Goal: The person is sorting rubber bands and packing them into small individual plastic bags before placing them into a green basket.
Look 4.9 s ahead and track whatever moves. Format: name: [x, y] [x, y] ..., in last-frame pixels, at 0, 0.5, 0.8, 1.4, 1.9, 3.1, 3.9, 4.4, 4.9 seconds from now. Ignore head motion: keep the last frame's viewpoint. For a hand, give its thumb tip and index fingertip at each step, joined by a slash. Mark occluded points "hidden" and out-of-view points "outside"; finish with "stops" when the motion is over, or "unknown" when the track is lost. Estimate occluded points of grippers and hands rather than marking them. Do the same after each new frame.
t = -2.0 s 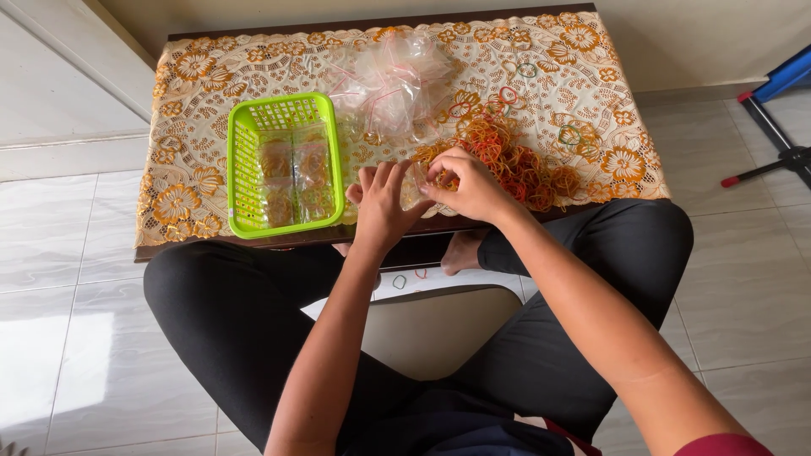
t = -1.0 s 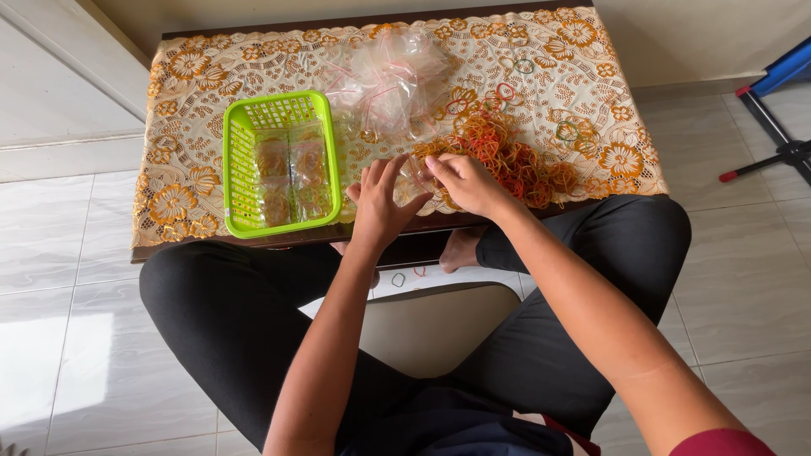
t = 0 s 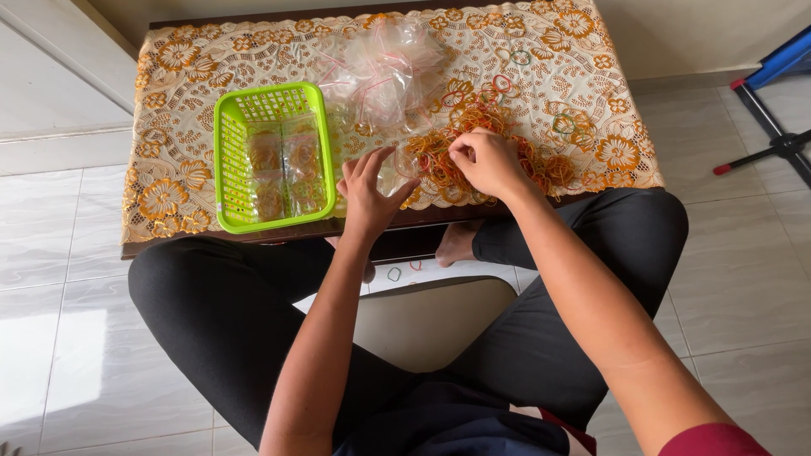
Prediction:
right hand: [456, 152]/[452, 152] [448, 180]/[457, 180] [444, 181]/[455, 177] [449, 164]/[454, 166] [449, 148]/[456, 151] [437, 153]/[437, 152] [446, 170]/[453, 170] [445, 136]/[449, 136] [427, 143]/[434, 146]

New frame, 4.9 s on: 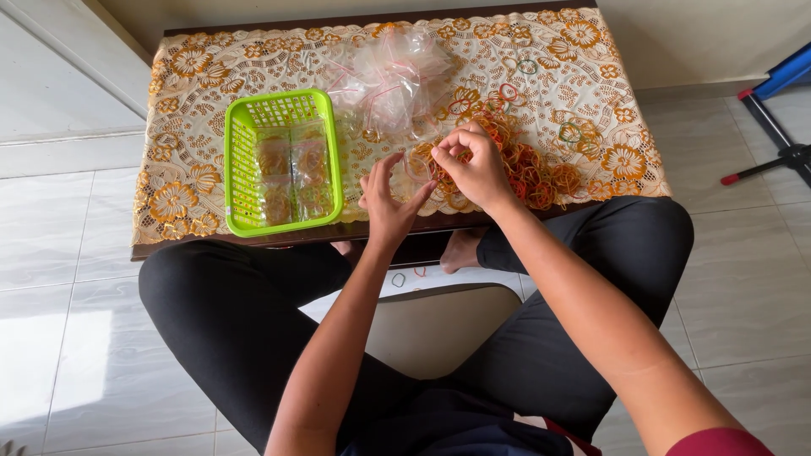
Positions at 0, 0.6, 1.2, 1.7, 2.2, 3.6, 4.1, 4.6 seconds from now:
left hand: [437, 183]/[402, 154] [433, 181]/[397, 151] [429, 179]/[392, 151] [430, 180]/[394, 153] [430, 178]/[393, 153] [431, 180]/[397, 155] [420, 177]/[386, 155] [421, 178]/[387, 155]
right hand: [434, 150]/[440, 154] [424, 162]/[430, 165] [449, 180]/[449, 174] [453, 179]/[458, 179] [448, 157]/[452, 156] [434, 152]/[432, 156] [441, 192]/[443, 187] [443, 203]/[447, 202]

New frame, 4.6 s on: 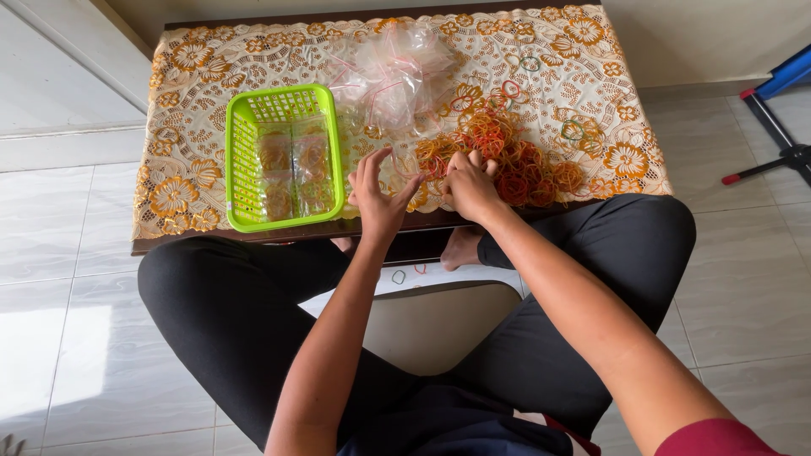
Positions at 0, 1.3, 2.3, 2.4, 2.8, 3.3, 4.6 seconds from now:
small clear plastic bag: [400, 167] [408, 188] [410, 182] [410, 181] [412, 173] [392, 166] [412, 176]
left hand: [423, 174]/[388, 150] [432, 200]/[415, 163] [436, 198]/[419, 162] [436, 195]/[417, 158] [432, 186]/[407, 153] [417, 172]/[381, 145] [431, 191]/[411, 154]
right hand: [444, 199]/[448, 199] [450, 190]/[454, 188] [431, 175]/[434, 175] [430, 171]/[433, 171] [439, 149]/[438, 154] [457, 197]/[463, 194] [437, 170]/[439, 168]

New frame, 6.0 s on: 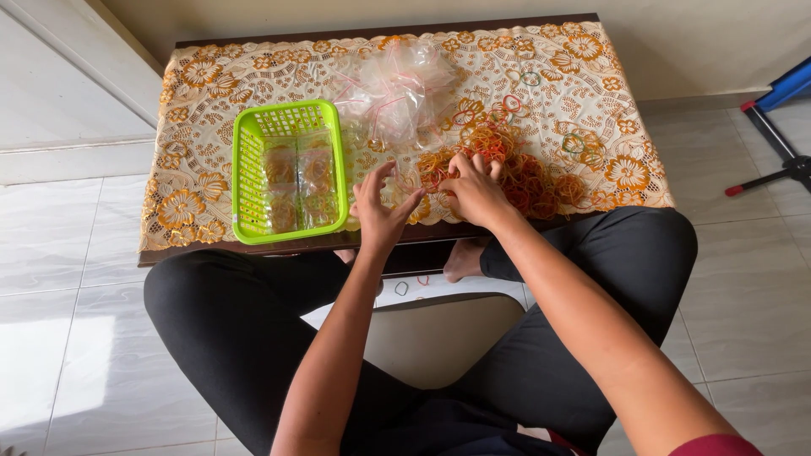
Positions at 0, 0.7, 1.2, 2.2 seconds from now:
small clear plastic bag: [402, 185] [404, 187] [414, 193] [422, 195]
left hand: [425, 189]/[392, 164] [429, 196]/[399, 166] [435, 209]/[415, 169] [441, 208]/[427, 177]
right hand: [452, 198]/[446, 193] [446, 185]/[447, 184] [447, 170]/[444, 171] [434, 191]/[431, 179]

